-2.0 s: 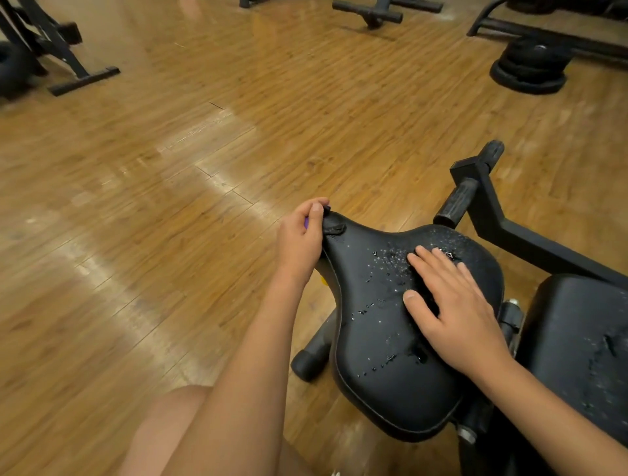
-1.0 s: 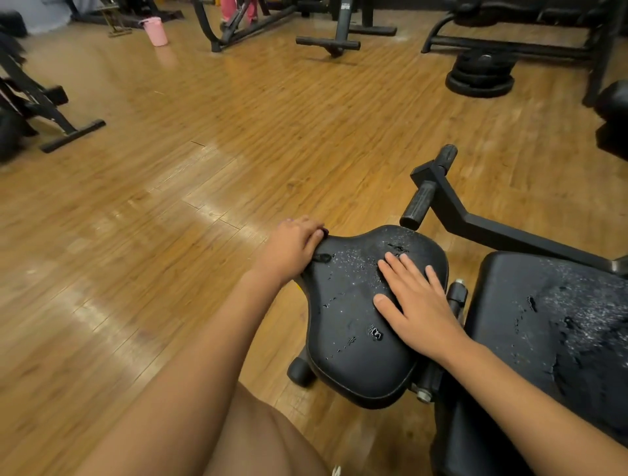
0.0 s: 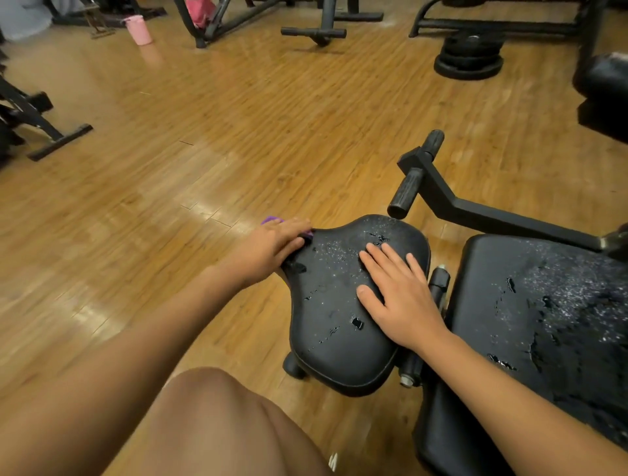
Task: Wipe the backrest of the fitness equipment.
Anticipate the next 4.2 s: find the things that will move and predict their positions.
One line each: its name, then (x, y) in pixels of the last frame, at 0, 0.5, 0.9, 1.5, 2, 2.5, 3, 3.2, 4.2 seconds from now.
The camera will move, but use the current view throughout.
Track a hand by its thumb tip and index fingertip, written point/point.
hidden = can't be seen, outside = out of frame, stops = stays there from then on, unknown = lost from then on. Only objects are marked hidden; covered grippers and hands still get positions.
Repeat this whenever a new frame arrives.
purple cleaning cloth with black trim: (286, 229) (285, 236) (292, 268) (306, 306) (304, 321) (322, 295) (300, 243) (303, 267) (311, 273)
left hand: (303, 238)/(311, 235) (307, 253)/(318, 240) (320, 273)/(322, 252) (324, 318)/(311, 284) (326, 330)/(314, 299) (322, 303)/(314, 276) (318, 254)/(305, 223) (311, 272)/(299, 240) (321, 286)/(311, 258)
right hand: (362, 281)/(364, 247) (365, 277)/(366, 244) (363, 281)/(363, 248) (364, 280)/(364, 247) (477, 273)/(469, 251) stops

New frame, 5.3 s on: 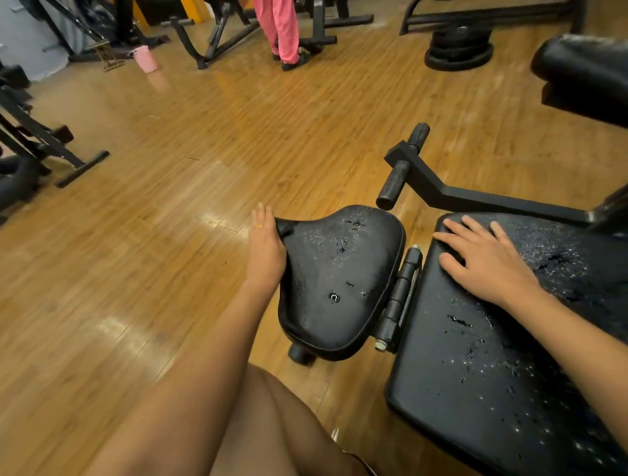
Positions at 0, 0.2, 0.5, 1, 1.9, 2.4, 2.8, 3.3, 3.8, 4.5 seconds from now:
purple cleaning cloth with black trim: (264, 242) (259, 239) (279, 305) (301, 312) (349, 281) (296, 306) (349, 272) (380, 292) (371, 240) (375, 231)
left hand: (267, 234)/(267, 211) (277, 232)/(283, 214) (315, 297)/(308, 263) (343, 313)/(342, 290) (385, 292)/(399, 265) (335, 317)/(342, 289) (395, 278)/(397, 249) (383, 307)/(399, 279) (405, 239)/(404, 221) (411, 230)/(407, 219)

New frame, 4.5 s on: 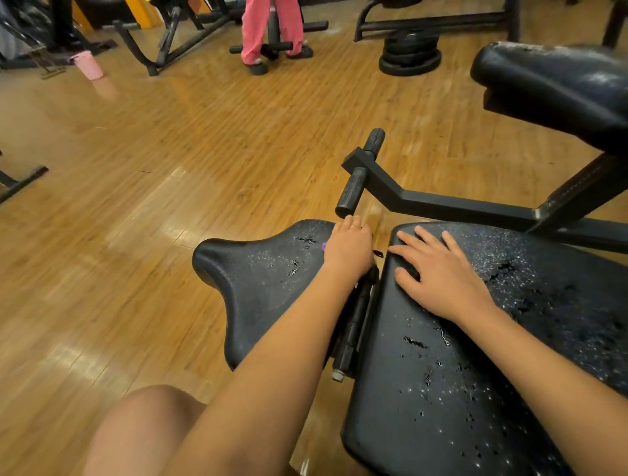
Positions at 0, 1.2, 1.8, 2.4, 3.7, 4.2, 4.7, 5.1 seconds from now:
purple cleaning cloth with black trim: (330, 246) (328, 289) (243, 263) (287, 322) (211, 259) (266, 343) (301, 280) (281, 308)
left hand: (366, 244)/(362, 232) (368, 285)/(365, 259) (239, 273)/(238, 258) (286, 331)/(273, 302) (239, 238)/(246, 239) (285, 341)/(279, 307) (331, 274)/(336, 247) (308, 303)/(313, 272)

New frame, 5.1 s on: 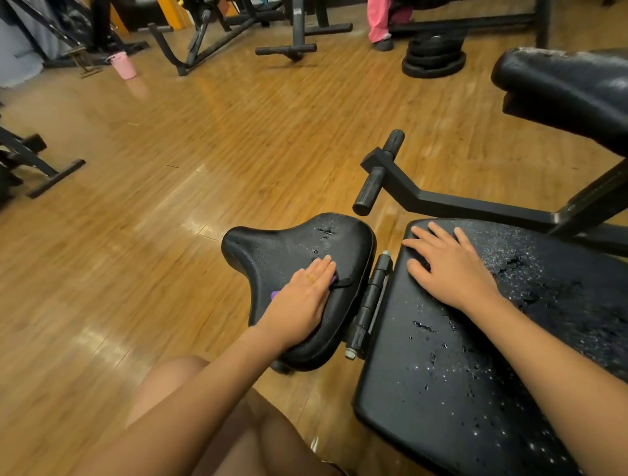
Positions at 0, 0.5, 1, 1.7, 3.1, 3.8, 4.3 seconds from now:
purple cleaning cloth with black trim: (302, 289) (341, 246) (340, 233) (302, 267) (274, 259) (277, 261) hidden
left hand: (327, 285)/(332, 258) (367, 245)/(367, 229) (368, 229)/(367, 228) (300, 275)/(297, 253) (304, 279)/(289, 254) (315, 255)/(307, 238) (358, 230)/(359, 215)

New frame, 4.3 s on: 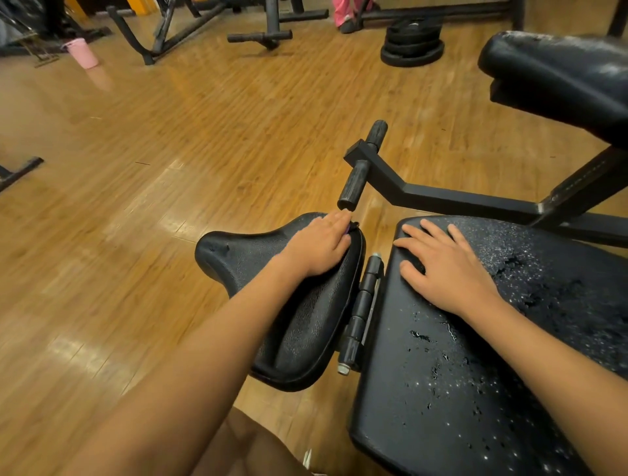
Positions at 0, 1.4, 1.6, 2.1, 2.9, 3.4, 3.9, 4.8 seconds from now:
purple cleaning cloth with black trim: hidden (322, 233) (315, 227) (277, 236) (280, 224) (312, 254) (262, 249) (288, 256)
left hand: (346, 233)/(345, 216) (347, 220)/(344, 224) (358, 216)/(348, 219) (269, 248)/(273, 231) (272, 227)/(272, 227) (307, 276)/(319, 253) (292, 243)/(298, 244) (319, 254)/(320, 231)

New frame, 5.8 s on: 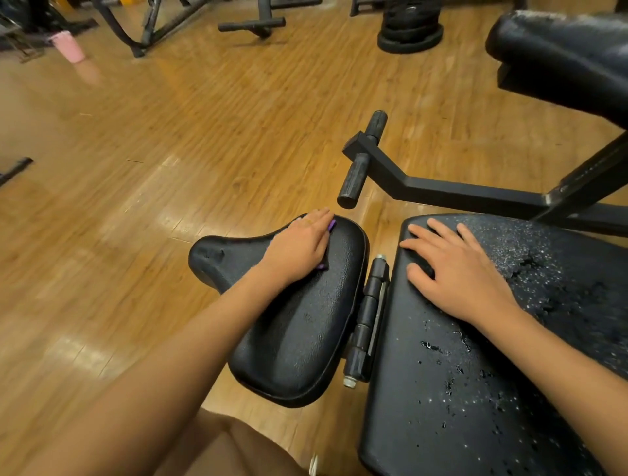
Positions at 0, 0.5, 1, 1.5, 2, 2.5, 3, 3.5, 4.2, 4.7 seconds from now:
purple cleaning cloth with black trim: (322, 240) (306, 277) (324, 243) (249, 317) (188, 286) (207, 282) (203, 268) (203, 272) (228, 309) (227, 296)
left hand: (327, 231)/(330, 217) (348, 277)/(346, 246) (366, 241)/(364, 228) (279, 301)/(276, 265) (184, 286)/(178, 271) (202, 282)/(193, 269) (206, 273)/(191, 258) (204, 279)/(184, 265) (233, 322)/(218, 292) (230, 310)/(221, 285)
right hand: (412, 262)/(402, 241) (412, 263)/(403, 240) (412, 263)/(402, 243) (352, 267)/(340, 244) (222, 292)/(216, 249) (223, 291)/(216, 249) (224, 291)/(217, 249) (226, 292)/(215, 250) (236, 291)/(219, 252) (235, 285)/(220, 247)

